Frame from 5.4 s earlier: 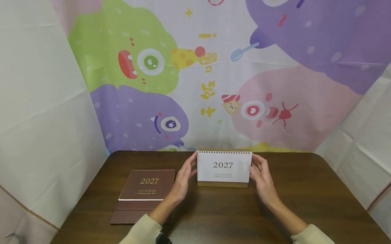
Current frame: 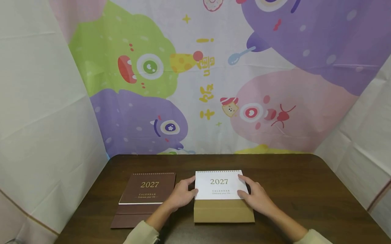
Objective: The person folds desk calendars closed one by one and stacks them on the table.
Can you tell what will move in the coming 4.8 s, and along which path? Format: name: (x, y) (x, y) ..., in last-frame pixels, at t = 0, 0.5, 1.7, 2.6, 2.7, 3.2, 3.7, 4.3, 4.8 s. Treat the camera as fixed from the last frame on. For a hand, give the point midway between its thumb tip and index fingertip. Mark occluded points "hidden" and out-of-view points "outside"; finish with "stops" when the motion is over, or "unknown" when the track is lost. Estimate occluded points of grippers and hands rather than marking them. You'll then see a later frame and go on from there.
left hand: (196, 179) (196, 179) (207, 178) (212, 188) unknown
right hand: (234, 181) (233, 181) (223, 178) (218, 187) stops

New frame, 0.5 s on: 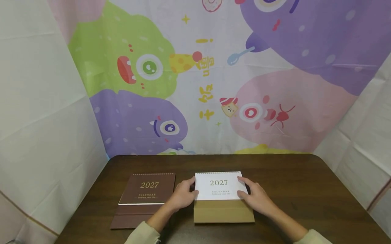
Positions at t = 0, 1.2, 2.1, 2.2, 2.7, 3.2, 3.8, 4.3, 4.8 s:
left hand: (195, 179) (207, 179) (212, 189) unknown
right hand: (233, 181) (223, 178) (218, 188) stops

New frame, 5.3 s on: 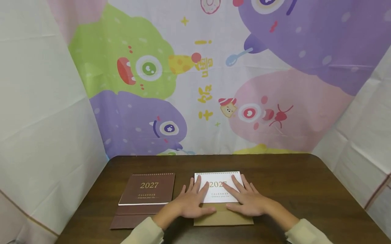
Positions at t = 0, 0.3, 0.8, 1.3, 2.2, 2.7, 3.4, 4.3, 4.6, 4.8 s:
white 2027 desk calendar: (221, 198) (221, 198) (221, 198) (221, 198) (218, 194) (218, 195) (213, 193) (196, 195) (189, 195) (184, 196)
left hand: (210, 190) (205, 187) (200, 180) (202, 181) (201, 180) (201, 185) (194, 176) (178, 176) (171, 176) (166, 177)
right hand: (221, 190) (227, 184) (230, 182) (230, 182) (227, 182) (225, 186) (220, 187) (206, 187) (199, 189) (194, 189)

